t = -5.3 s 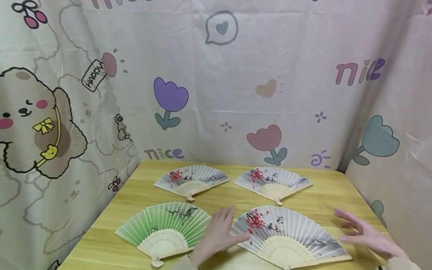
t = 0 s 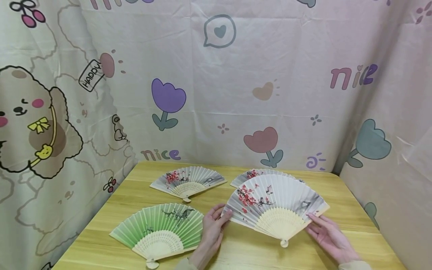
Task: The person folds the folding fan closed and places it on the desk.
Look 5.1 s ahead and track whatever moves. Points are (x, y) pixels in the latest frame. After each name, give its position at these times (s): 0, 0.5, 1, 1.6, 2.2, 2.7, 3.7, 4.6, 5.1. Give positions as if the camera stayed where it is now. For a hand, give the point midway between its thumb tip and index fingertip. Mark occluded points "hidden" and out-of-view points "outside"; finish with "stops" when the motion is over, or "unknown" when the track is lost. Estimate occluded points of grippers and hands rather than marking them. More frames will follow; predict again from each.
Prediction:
gray folding fan with red blossoms: (277, 207) (274, 201) (274, 197) (270, 195) (263, 196) (261, 198) (260, 199) (259, 200) (259, 203)
left hand: (224, 209) (222, 206) (220, 204) (227, 205) (233, 211) (233, 213) (231, 207) stops
right hand: (309, 216) (293, 218) (285, 219) (280, 217) (272, 217) (270, 219) (268, 220) stops

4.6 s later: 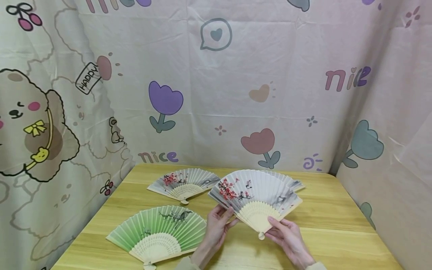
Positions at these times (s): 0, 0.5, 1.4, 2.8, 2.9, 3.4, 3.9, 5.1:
gray folding fan with red blossoms: (257, 201) (257, 204) (257, 207) (255, 213) (255, 212) (255, 214) (255, 215) (253, 218)
left hand: (229, 206) (231, 208) (232, 209) (235, 211) (235, 211) (235, 211) (236, 211) (238, 215)
right hand: (266, 222) (266, 225) (264, 225) (262, 226) (262, 226) (261, 227) (260, 227) (256, 237)

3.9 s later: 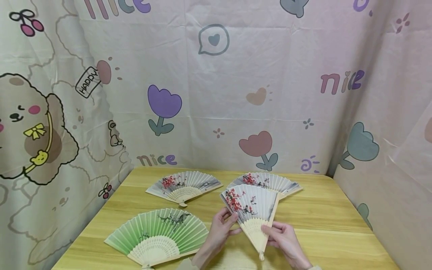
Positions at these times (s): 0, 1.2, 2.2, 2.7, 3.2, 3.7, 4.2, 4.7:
gray folding fan with red blossoms: (253, 217) (251, 219) (249, 221) (249, 221) (248, 222) (248, 222) stops
right hand: (258, 228) (254, 238) (254, 245) (253, 246) (252, 249) (252, 250) stops

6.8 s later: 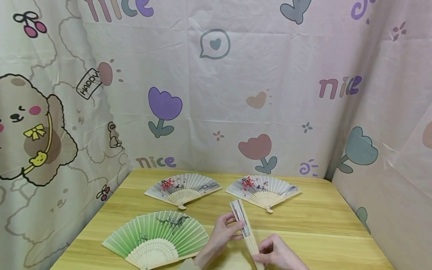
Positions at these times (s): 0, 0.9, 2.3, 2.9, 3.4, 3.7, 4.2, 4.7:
gray folding fan with red blossoms: (248, 235) (258, 231) (285, 240) stops
left hand: (241, 221) (248, 210) (273, 225) (276, 230) (274, 230) (270, 225) (262, 214) (254, 207)
right hand: (252, 263) (262, 251) (291, 262) (291, 259) (292, 257) (289, 246) (289, 219) (289, 208)

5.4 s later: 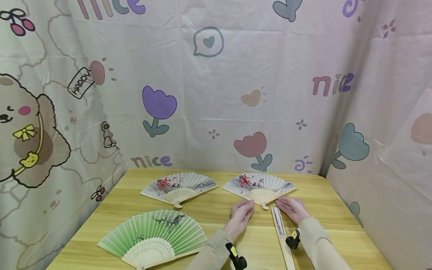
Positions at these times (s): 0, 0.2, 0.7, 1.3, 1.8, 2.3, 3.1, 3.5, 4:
gray folding fan with red blossoms: (260, 189) (260, 189) (260, 189) (258, 188) (255, 185) (253, 182) (251, 176) (252, 177) (247, 182)
left hand: (249, 202) (249, 202) (249, 202) (247, 201) (245, 198) (241, 195) (238, 192) (237, 193) (234, 196)
right hand: (275, 200) (273, 199) (271, 198) (269, 198) (268, 196) (267, 196) (259, 198) (257, 199) (256, 202)

